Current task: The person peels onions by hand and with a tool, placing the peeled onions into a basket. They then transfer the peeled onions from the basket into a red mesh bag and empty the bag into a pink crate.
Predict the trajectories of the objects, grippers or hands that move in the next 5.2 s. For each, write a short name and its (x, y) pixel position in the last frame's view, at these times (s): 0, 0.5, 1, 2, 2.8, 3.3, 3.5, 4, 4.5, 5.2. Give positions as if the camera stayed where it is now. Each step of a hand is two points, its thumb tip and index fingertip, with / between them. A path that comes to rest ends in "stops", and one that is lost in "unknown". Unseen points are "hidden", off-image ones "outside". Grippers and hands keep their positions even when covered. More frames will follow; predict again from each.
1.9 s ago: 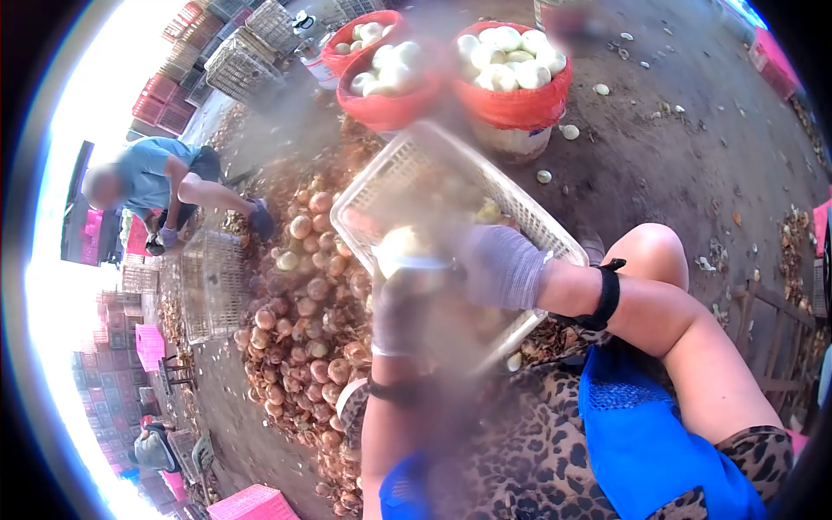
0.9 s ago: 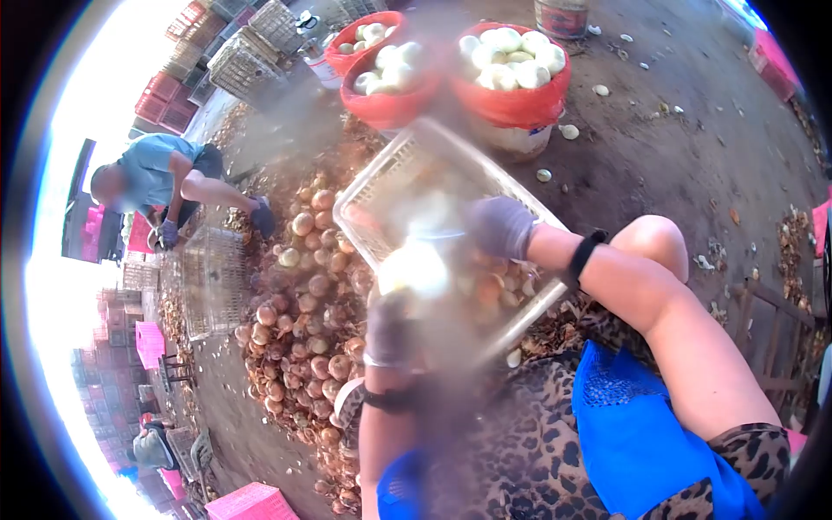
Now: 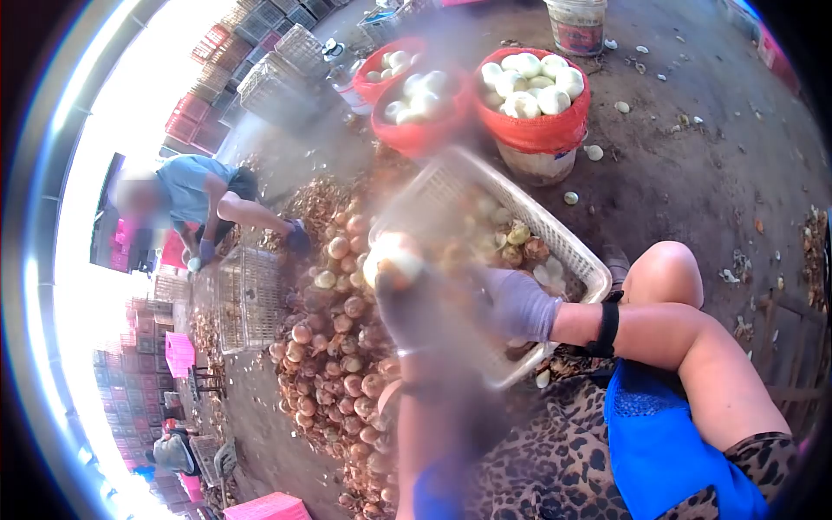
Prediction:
onion: (391, 264) (391, 259) (396, 256) (461, 266) (438, 259) (439, 255) (448, 248) (451, 254) (492, 245) (499, 248)
left hand: (384, 273)/(388, 244) (406, 262)/(387, 242) (404, 261)/(401, 235) (422, 268)/(484, 244) (440, 273)/(421, 242) (399, 267)/(463, 230) (406, 273)/(471, 233) (466, 282)/(430, 231) (488, 279)/(461, 234) (466, 271)/(461, 264)
right hand: (469, 305)/(466, 285) (457, 296)/(458, 285) (453, 294)/(455, 287) (480, 240)/(466, 227) (496, 231)/(479, 220) (476, 260)/(468, 222) (475, 252)/(460, 221) (504, 240)/(491, 195) (505, 246)/(493, 223) (518, 228)/(501, 220)

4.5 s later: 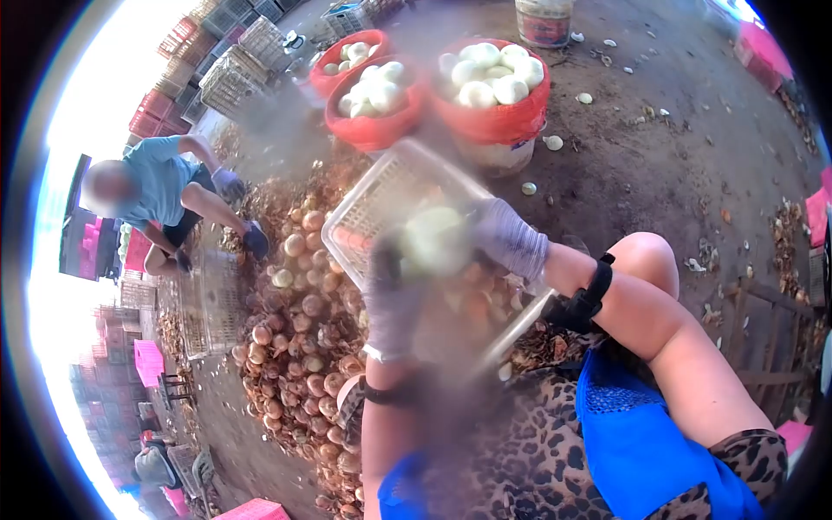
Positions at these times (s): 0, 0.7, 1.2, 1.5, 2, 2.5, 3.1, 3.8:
onion: (435, 242) (442, 245) (421, 233) (387, 249) (391, 263) (374, 258) (373, 260) (400, 262)
left hand: (432, 277)/(402, 231) (412, 269)/(407, 261) (415, 262)/(419, 243) (401, 261)/(380, 233) (417, 278)/(383, 247) (373, 290)/(380, 231) (357, 295)/(397, 232) (354, 263)/(363, 249)
right hand: (447, 242)/(437, 218) (460, 223)/(445, 215) (446, 235)/(441, 195) (424, 258)/(418, 230) (434, 243)/(414, 234) (436, 234)/(418, 204) (435, 210)/(427, 178) (427, 276)/(410, 239)

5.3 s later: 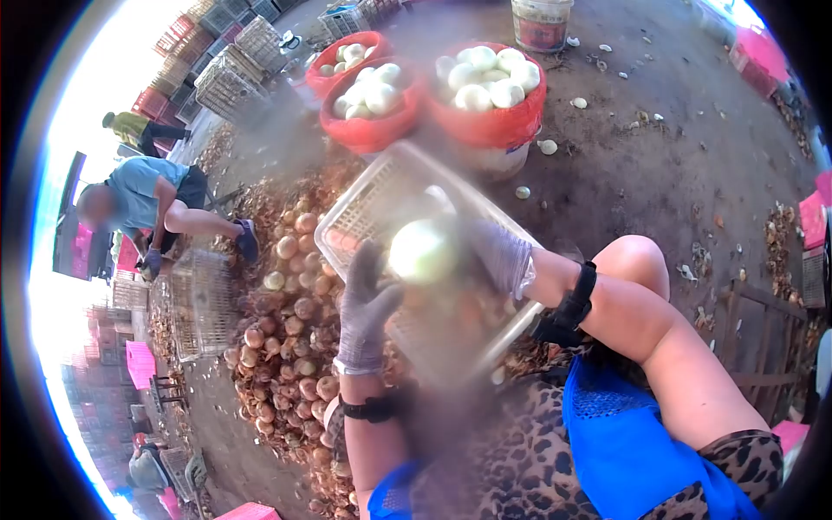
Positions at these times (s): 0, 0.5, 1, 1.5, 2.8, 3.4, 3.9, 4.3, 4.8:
onion: (424, 252) (394, 272) (395, 270) (398, 275) (425, 203) (390, 75) stops
small peeling knife: (442, 203) hidden hidden hidden (409, 167) (389, 169) hidden hidden hidden
left hand: (408, 289)/(373, 239) (376, 288)/(405, 254) (397, 274)/(405, 250) (404, 281)/(391, 255) (335, 284)/(331, 261) (324, 287)/(323, 273) (308, 317)/(320, 301) (326, 282)/(338, 275) (413, 276)/(417, 277)
right hand: (433, 223)/(419, 244) (438, 268)/(426, 248) (435, 263)/(425, 250) (447, 299)/(439, 272) (388, 190)/(371, 191) (384, 189)/(378, 187) (415, 267)/(416, 267) (375, 230)/(375, 237) (559, 148)/(561, 156)

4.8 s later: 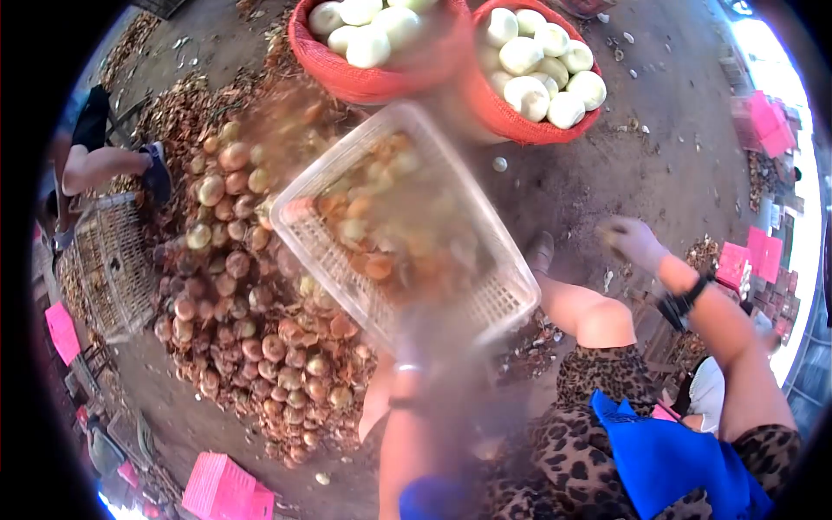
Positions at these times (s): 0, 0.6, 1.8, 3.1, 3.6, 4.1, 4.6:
red mesh bag of peeled onions: (536, 74) (536, 74) (536, 74) (537, 82) (539, 87) (558, 79) (554, 88)
left hand: (425, 308)/(425, 304) outside (638, 482)/(620, 482) (474, 110)/(483, 114) (478, 101)/(486, 101) (480, 68)/(475, 76) (486, 90)/(482, 95)
right hand: (609, 240)/(603, 239) (728, 176)/(718, 170) (788, 170)/(779, 164) (530, 9)/(523, 19) (547, 22)/(544, 26) (569, 17)/(563, 18) (539, 20)/(532, 20)

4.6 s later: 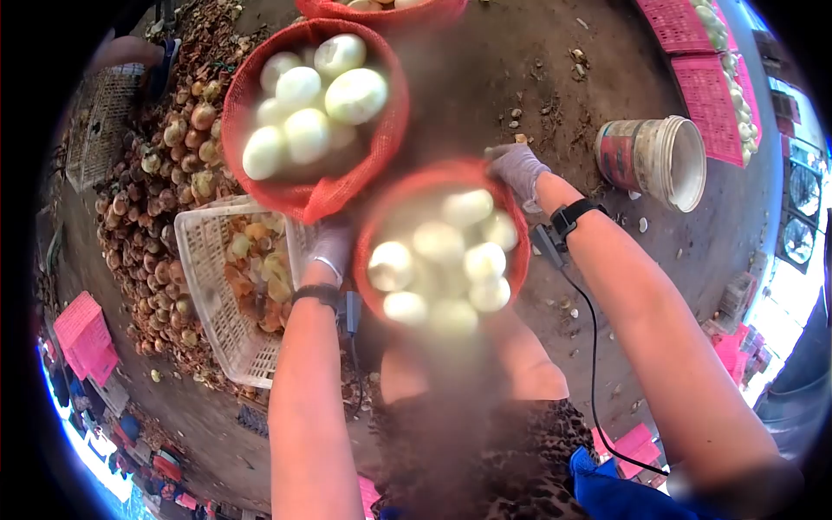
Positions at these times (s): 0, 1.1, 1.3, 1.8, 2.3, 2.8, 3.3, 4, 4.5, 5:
red mesh bag of peeled onions: (442, 253) (452, 294) (456, 322) (500, 425) (561, 510) (467, 420) (446, 297) (447, 321) (454, 278) (465, 405)
left hand: (352, 228)/(355, 226) (384, 367)/(381, 355) (369, 404)/(377, 402) outside outside (468, 482)/(495, 440) (481, 376)/(480, 371) (458, 482)/(446, 461) (422, 498)/(420, 492) (404, 496)/(400, 489)
right hand: (487, 177)/(481, 171) (544, 280)/(540, 271) (570, 295)/(566, 287) (692, 385)/(678, 374) (766, 468)/(723, 439) outside/(530, 517) (580, 426)/(587, 430) (481, 369)/(481, 363) (498, 340)/(496, 338) (607, 472)/(601, 463)

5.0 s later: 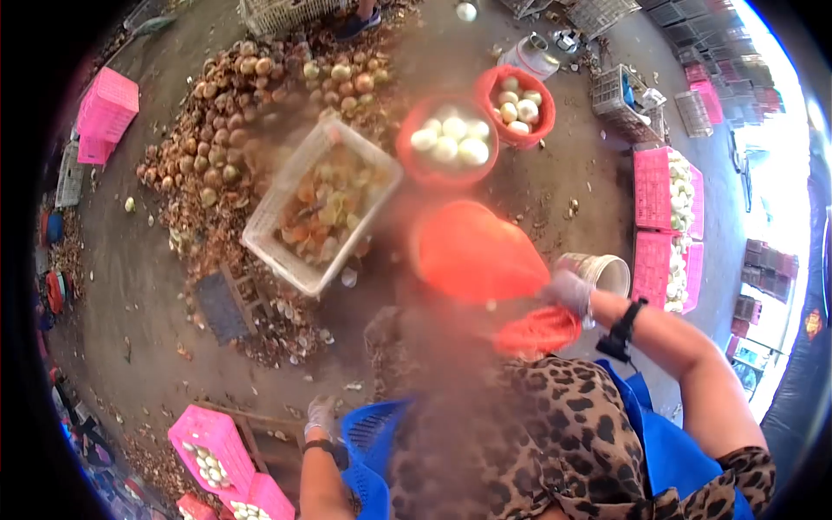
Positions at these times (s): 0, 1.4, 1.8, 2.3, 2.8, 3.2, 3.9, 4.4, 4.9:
red mesh bag of peeled onions: (481, 260) (520, 299) (621, 358) (672, 400) (669, 424) (672, 423) (736, 342) (736, 304) (742, 301)
left hand: (337, 398)/(333, 395) (432, 236)/(437, 241) (572, 279)/(570, 276) (650, 359)/(653, 360) (664, 398)/(666, 398) (669, 398)/(671, 398) (731, 321)/(732, 322) (748, 305)/(747, 305) (761, 306)/(760, 308)
right hand: (540, 295)/(536, 297) (598, 371)/(596, 367) (664, 407)/(659, 402) (680, 434)/(679, 435) (671, 458)/(670, 460) (673, 453)/(672, 454) (736, 371)/(734, 372) (726, 305)/(726, 299) (722, 310)/(721, 305)

